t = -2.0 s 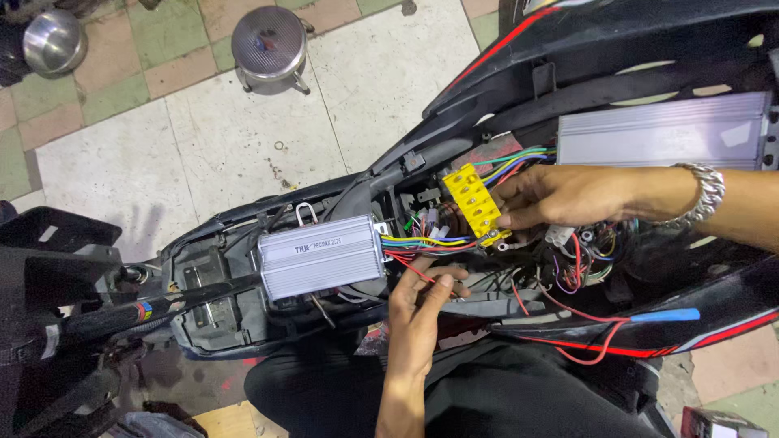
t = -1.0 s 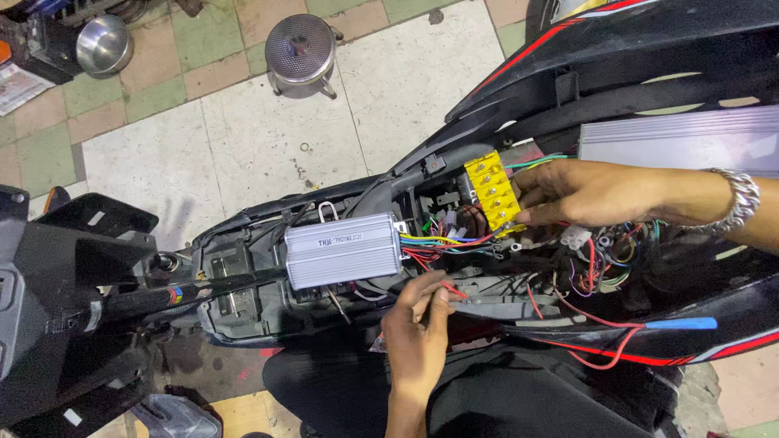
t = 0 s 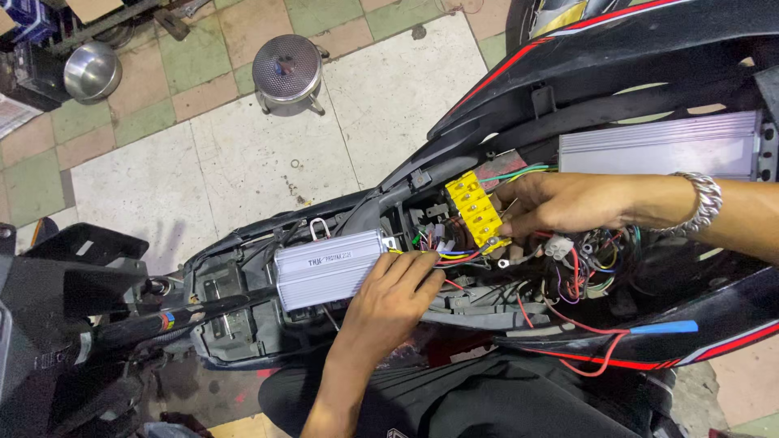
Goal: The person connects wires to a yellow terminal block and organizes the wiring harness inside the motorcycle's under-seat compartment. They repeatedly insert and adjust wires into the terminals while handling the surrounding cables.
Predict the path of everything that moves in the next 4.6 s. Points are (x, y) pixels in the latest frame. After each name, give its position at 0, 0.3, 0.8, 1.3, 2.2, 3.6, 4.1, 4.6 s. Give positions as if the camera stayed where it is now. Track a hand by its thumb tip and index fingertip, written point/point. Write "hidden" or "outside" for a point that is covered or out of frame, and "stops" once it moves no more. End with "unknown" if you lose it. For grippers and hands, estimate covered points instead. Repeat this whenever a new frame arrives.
yellow terminal block: (477, 212) (478, 219) (480, 219) (476, 226) (460, 230) (452, 247) (457, 240) (457, 241)
tangled wiring harness: (590, 260) (590, 260) (590, 260) (590, 260) (590, 260) (590, 232) (592, 233) (639, 191)
left hand: (421, 294)/(435, 271) (419, 256)/(419, 245) (456, 250)/(449, 243) (467, 251)/(459, 247) (466, 249)/(461, 219) (451, 273)/(440, 227) (459, 268)/(440, 216) (461, 266)/(450, 220)
right hand: (502, 235)/(482, 228) (502, 243)/(478, 230) (505, 246)/(466, 222) (501, 250)/(465, 226) (564, 193)/(555, 163) (643, 244)/(649, 238) (622, 235)/(594, 228) (612, 199)/(618, 178)

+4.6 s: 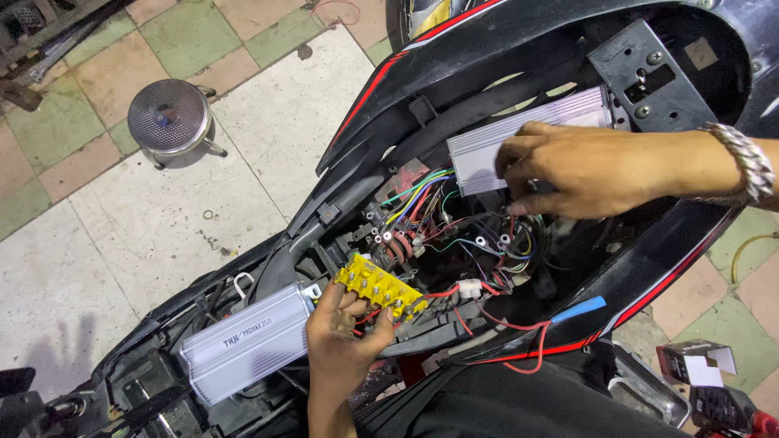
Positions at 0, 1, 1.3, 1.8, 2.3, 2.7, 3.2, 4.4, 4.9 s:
yellow terminal block: (381, 287) (385, 282) (389, 262) (383, 260) (381, 256) (380, 257) (394, 264) (373, 287) (373, 287)
tangled wiring harness: (504, 240) (502, 282) stops
left hand: (391, 313)/(370, 267) (393, 308)/(382, 272) (395, 283)/(377, 250) (394, 277)/(366, 240) (392, 273)/(367, 241) (394, 272)/(372, 242) (398, 284)/(374, 241) (308, 377)/(295, 363) (218, 408)/(209, 404)
right hand: (504, 221)/(505, 196) (443, 264)/(441, 259) (421, 271)/(423, 259) (415, 266)/(417, 253) (411, 267)/(411, 253) (408, 269)/(404, 242) (417, 271)/(403, 251) (398, 255)/(388, 195) outside

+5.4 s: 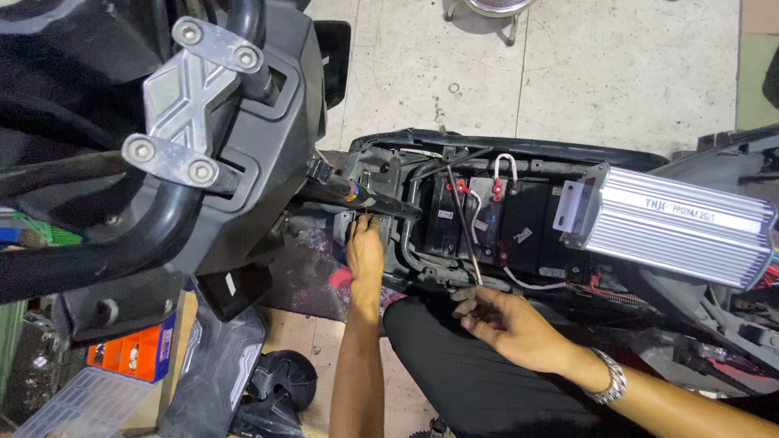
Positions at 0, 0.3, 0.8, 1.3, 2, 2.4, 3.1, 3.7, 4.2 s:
yellow terminal block: outside outside outside outside outside outside (768, 262) (773, 267) outside
left hand: (371, 233)/(373, 216) (373, 226)/(375, 216) (379, 225)/(376, 217) (386, 223)/(382, 217) (382, 226)/(374, 223) (464, 307)/(464, 300) outside outside outside
right hand: (468, 327)/(455, 305) (464, 325)/(450, 301) (462, 325)/(448, 304) (466, 332)/(453, 310) (478, 334)/(463, 314) outside outside outside outside

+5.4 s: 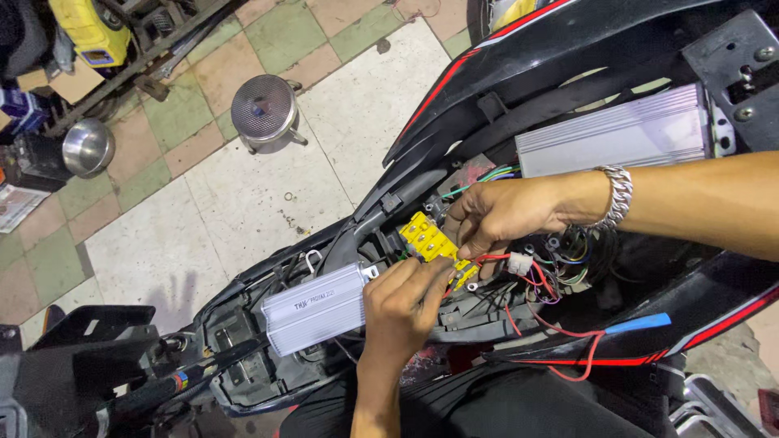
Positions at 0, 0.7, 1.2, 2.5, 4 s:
yellow terminal block: (436, 247) (437, 249) (436, 251) (437, 257) (438, 263)
left hand: (450, 271)/(445, 259) (449, 273)/(441, 265) (446, 271)/(435, 265) (450, 284)/(445, 271) (455, 295)/(451, 273)

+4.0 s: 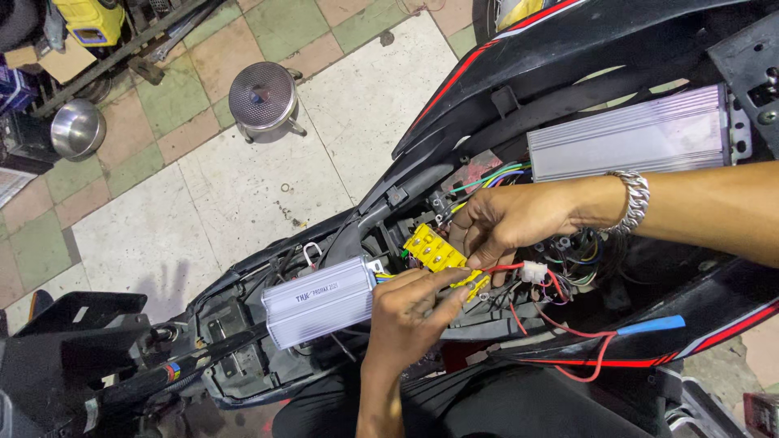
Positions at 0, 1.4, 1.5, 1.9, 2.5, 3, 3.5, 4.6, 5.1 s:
yellow terminal block: (444, 259) (446, 260) (448, 259) (446, 257) (441, 243) (444, 281) (435, 256) (425, 264) (427, 265)
left hand: (465, 293)/(461, 271) (459, 286)/(447, 275) (459, 285)/(453, 273) (412, 256)/(411, 259) (447, 270)/(449, 260) (450, 313)/(444, 309) (440, 285)/(447, 275) (424, 295)/(421, 292) (432, 299)/(429, 300)
right hand: (473, 271)/(457, 268) (471, 271)/(458, 269) (473, 271)/(458, 269) (474, 266)/(458, 264) (469, 258)/(454, 252) (493, 147)/(487, 133) (503, 167)/(490, 155) (684, 252)/(647, 250) (651, 280)/(635, 273)

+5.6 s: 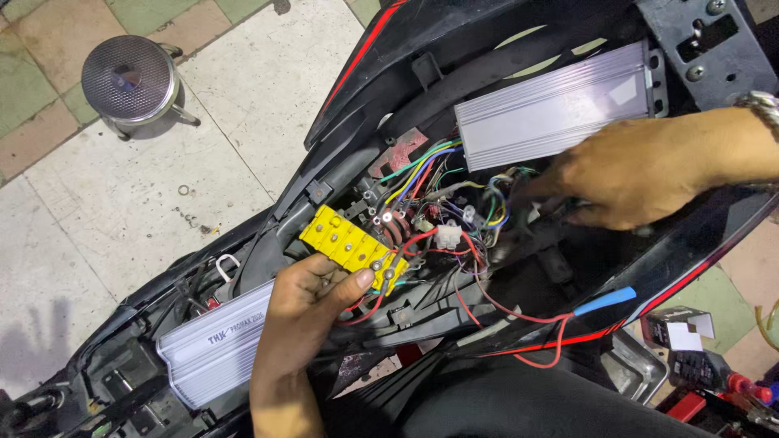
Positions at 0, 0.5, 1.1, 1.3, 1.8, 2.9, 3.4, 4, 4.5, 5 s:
yellow terminal block: (353, 248) (391, 325) (387, 334) (382, 332) (373, 332) (378, 357) (407, 280) (465, 349) stops
tangled wiring harness: (505, 209) (510, 226) (508, 253) (505, 255) (500, 247) (501, 268) (519, 256) stops
left hand: (367, 277)/(374, 259) (389, 365)/(395, 339) (384, 376)/(396, 349) (385, 380)/(393, 352) (383, 378)/(384, 360) (366, 382)/(381, 365) (413, 302)/(389, 312) (348, 325)/(332, 316) (433, 379)/(426, 381) (380, 345)/(380, 342)
right hand: (581, 226)/(528, 202) (595, 239)/(548, 199) (608, 279)/(551, 283) (616, 279)/(564, 285) (566, 262)/(533, 249) (550, 292)/(540, 274) (555, 256)/(539, 220) (669, 256)/(667, 239) (422, 276)/(405, 256) (446, 256)/(440, 244)

